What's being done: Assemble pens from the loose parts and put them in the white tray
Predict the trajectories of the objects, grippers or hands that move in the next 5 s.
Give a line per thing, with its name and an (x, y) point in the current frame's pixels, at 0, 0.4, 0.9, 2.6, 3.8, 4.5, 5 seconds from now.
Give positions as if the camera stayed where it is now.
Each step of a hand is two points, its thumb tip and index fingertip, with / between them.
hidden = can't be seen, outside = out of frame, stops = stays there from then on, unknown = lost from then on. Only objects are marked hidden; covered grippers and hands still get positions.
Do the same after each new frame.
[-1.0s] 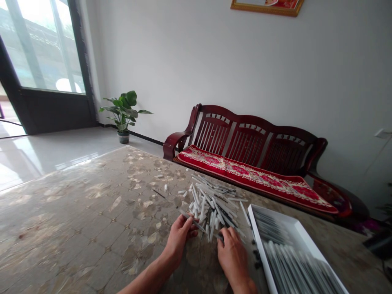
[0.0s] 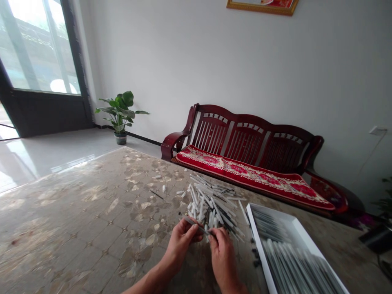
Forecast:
translucent grey pen: (196, 225) (198, 226) (253, 227) hidden hidden hidden hidden
thin black ink refill: hidden hidden hidden hidden (231, 238) (214, 243) (214, 242)
left hand: (200, 224)/(197, 225) (204, 228)/(201, 227) (203, 229)/(200, 225) (200, 228)/(199, 227) (197, 220)/(194, 221) (194, 216)/(191, 219) (197, 220)/(195, 219)
right hand: (212, 234)/(208, 233) (209, 239)/(205, 240) (255, 232)/(248, 231) (220, 217)/(220, 216) (246, 249)/(240, 245) (232, 258)/(224, 255) (235, 255)/(225, 252)

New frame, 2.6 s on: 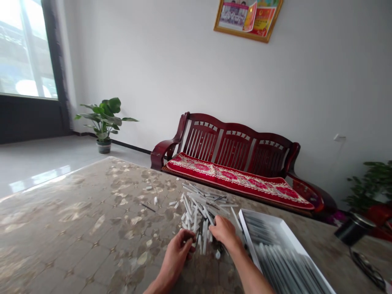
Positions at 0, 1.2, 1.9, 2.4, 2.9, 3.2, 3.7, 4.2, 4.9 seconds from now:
translucent pen barrel: hidden (181, 230) (178, 230) (181, 230) (192, 240) (184, 233) (186, 235) (187, 236) (189, 237)
thin black ink refill: hidden (226, 247) (209, 254) (209, 253) hidden hidden hidden hidden hidden
left hand: (195, 239)/(193, 239) (192, 231)/(188, 232) (188, 227)/(185, 231) (192, 231)/(189, 231) (202, 241)/(198, 243) (193, 233)/(191, 235) (195, 235)/(191, 236) (198, 238)/(193, 237) (199, 239)/(195, 239)
right hand: (214, 226)/(214, 225) (240, 256)/(234, 253) (227, 268)/(220, 265) (230, 264)/(220, 262) (210, 258)/(203, 257) (231, 257)/(226, 253) (222, 258)/(218, 258) (206, 246)/(205, 244) (207, 242)/(205, 248)

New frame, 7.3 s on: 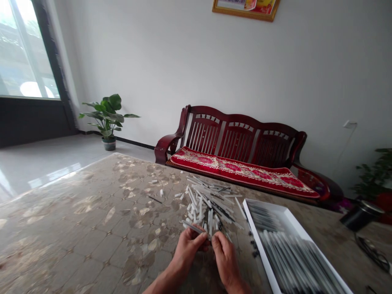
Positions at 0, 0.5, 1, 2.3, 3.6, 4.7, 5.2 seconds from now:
translucent pen barrel: (197, 229) (204, 235) (208, 263) (191, 221) (199, 227) (278, 225) hidden
left hand: (209, 233)/(204, 236) (211, 237)/(210, 239) (214, 247)/(213, 262) (196, 218)/(194, 220) (204, 229)/(203, 230) (204, 227)/(200, 227) (197, 221)/(194, 221)
right hand: (214, 235)/(212, 249) (220, 233)/(222, 251) (221, 232)/(217, 243) (221, 233)/(217, 229) (211, 238)/(210, 234) (284, 231)/(279, 229) (285, 225)/(276, 224)

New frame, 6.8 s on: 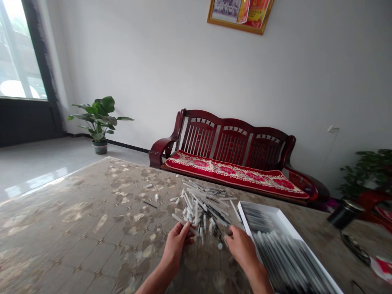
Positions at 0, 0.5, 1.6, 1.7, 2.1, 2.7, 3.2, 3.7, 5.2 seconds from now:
translucent pen barrel: (184, 224) (180, 222) (179, 221) (183, 222) (190, 226) (185, 222) (186, 223) (187, 224) (192, 228)
thin black ink refill: (220, 228) (222, 231) (206, 240) (208, 240) hidden hidden hidden hidden hidden
left hand: (192, 221)/(192, 227) (188, 220)/(187, 221) (187, 219)/(186, 223) (190, 220)/(189, 225) (195, 224)/(193, 225) (187, 222)/(187, 221) (191, 222)/(190, 224) (193, 222)/(190, 224) (199, 228)/(197, 228)
right hand: (228, 236)/(227, 237) (232, 238)/(228, 238) (222, 251)/(216, 253) (221, 248)/(217, 250) (215, 229)/(211, 229) (216, 233)/(209, 225) (218, 232)/(215, 232) (207, 229)/(206, 229) (210, 231)/(206, 231)

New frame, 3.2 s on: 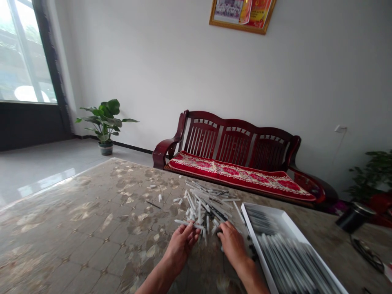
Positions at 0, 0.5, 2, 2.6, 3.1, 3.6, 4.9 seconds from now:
translucent pen barrel: (189, 224) (190, 225) (195, 229) stops
left hand: (194, 223)/(193, 225) (197, 223)/(194, 225) (202, 229)/(200, 228) stops
right hand: (222, 234)/(218, 233) (210, 230)/(210, 230) (213, 233)/(209, 232) (216, 232)/(210, 232) (215, 231)/(210, 237) (214, 231)/(210, 236) (214, 233)/(209, 243)

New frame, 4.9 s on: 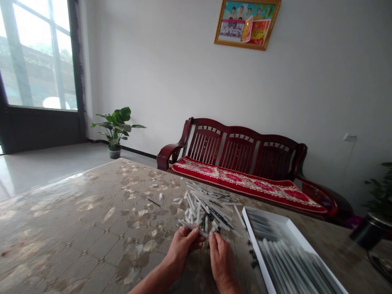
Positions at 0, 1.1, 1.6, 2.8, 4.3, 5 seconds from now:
translucent pen barrel: (194, 229) (196, 232) (176, 215) (195, 229) (271, 219) hidden
left hand: (201, 228)/(198, 230) (192, 229)/(195, 230) (185, 215)/(186, 217) (198, 226)/(196, 227) (195, 224)/(192, 223) (188, 217)/(185, 217)
right hand: (212, 232)/(207, 244) (211, 235)/(206, 238) (208, 241)/(198, 239) (209, 236)/(205, 233) (277, 223)/(273, 221) (248, 209)/(246, 209)

